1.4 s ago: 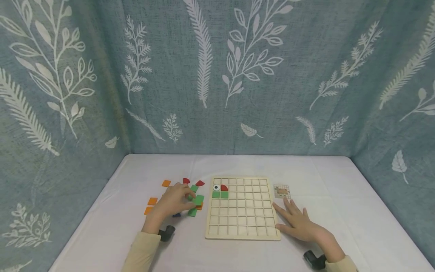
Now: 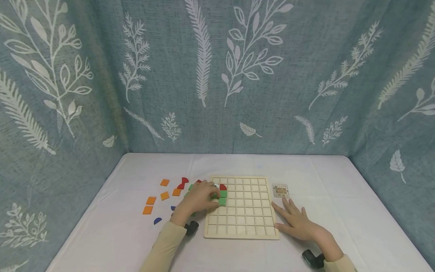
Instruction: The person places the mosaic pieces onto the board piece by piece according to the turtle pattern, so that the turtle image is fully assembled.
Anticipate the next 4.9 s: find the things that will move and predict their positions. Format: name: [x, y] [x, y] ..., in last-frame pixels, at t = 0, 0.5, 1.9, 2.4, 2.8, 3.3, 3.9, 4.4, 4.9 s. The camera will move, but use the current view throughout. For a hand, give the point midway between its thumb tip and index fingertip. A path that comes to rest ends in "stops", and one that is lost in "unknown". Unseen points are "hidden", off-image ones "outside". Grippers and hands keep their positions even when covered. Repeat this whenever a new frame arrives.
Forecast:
left hand: [211, 200] [212, 201] [206, 194] [193, 186] [180, 180] [177, 177] [180, 178] [181, 178] [185, 178]

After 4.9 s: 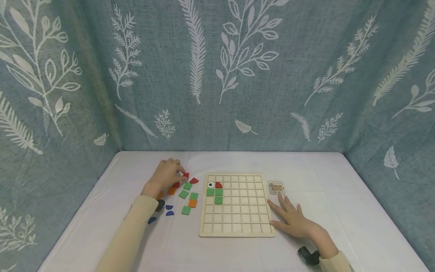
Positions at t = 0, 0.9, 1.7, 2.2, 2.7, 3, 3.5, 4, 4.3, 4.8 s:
red quarter-circle tile: [186, 175] [196, 183] [211, 186] [221, 188] [226, 191] stops
left hand: [179, 176] [190, 183] [204, 187] [213, 188] [219, 191] [220, 191] [220, 192] [215, 189] [209, 187] [191, 185]

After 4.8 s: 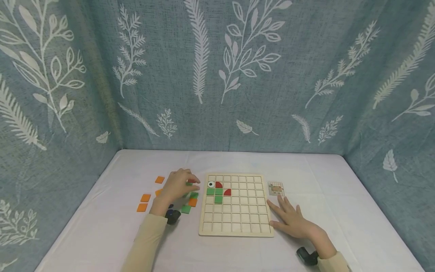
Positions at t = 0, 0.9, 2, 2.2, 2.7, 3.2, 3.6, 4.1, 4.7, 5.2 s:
orange square tile: [145, 198] hidden [146, 198] [146, 197] [151, 194] [166, 193] [178, 194] [190, 196] [205, 198] [213, 199]
left hand: [192, 184] [156, 191] [137, 197] [137, 196] [142, 194] [157, 191] [167, 192] [180, 194] [194, 196] [203, 198]

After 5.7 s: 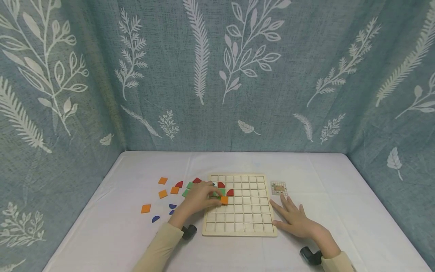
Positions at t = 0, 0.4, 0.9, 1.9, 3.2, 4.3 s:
left hand: [214, 198] [218, 197] [219, 198] [219, 198] [195, 196] [160, 202]

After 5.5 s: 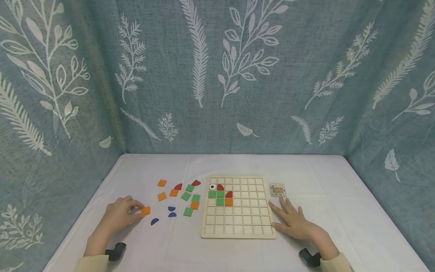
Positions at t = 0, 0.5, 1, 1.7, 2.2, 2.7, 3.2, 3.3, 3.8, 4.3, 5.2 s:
orange square tile: [145, 211] [155, 208] [167, 206] [186, 203] [198, 203] [211, 203] [222, 206] [224, 207] [227, 208] stops
left hand: [138, 210] [147, 207] [159, 206] [177, 202] [190, 202] [202, 203] [212, 206] [214, 206] [217, 206] [219, 208] [218, 209]

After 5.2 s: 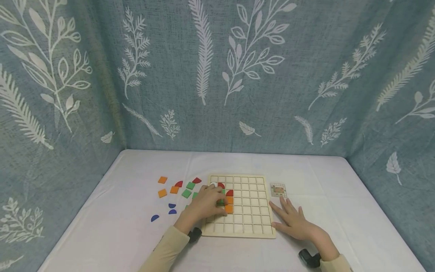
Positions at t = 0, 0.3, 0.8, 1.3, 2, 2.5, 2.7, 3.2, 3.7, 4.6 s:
left hand: [219, 208] [219, 207] [219, 208] [220, 207] [207, 201] [197, 194] [193, 193] [185, 187] stops

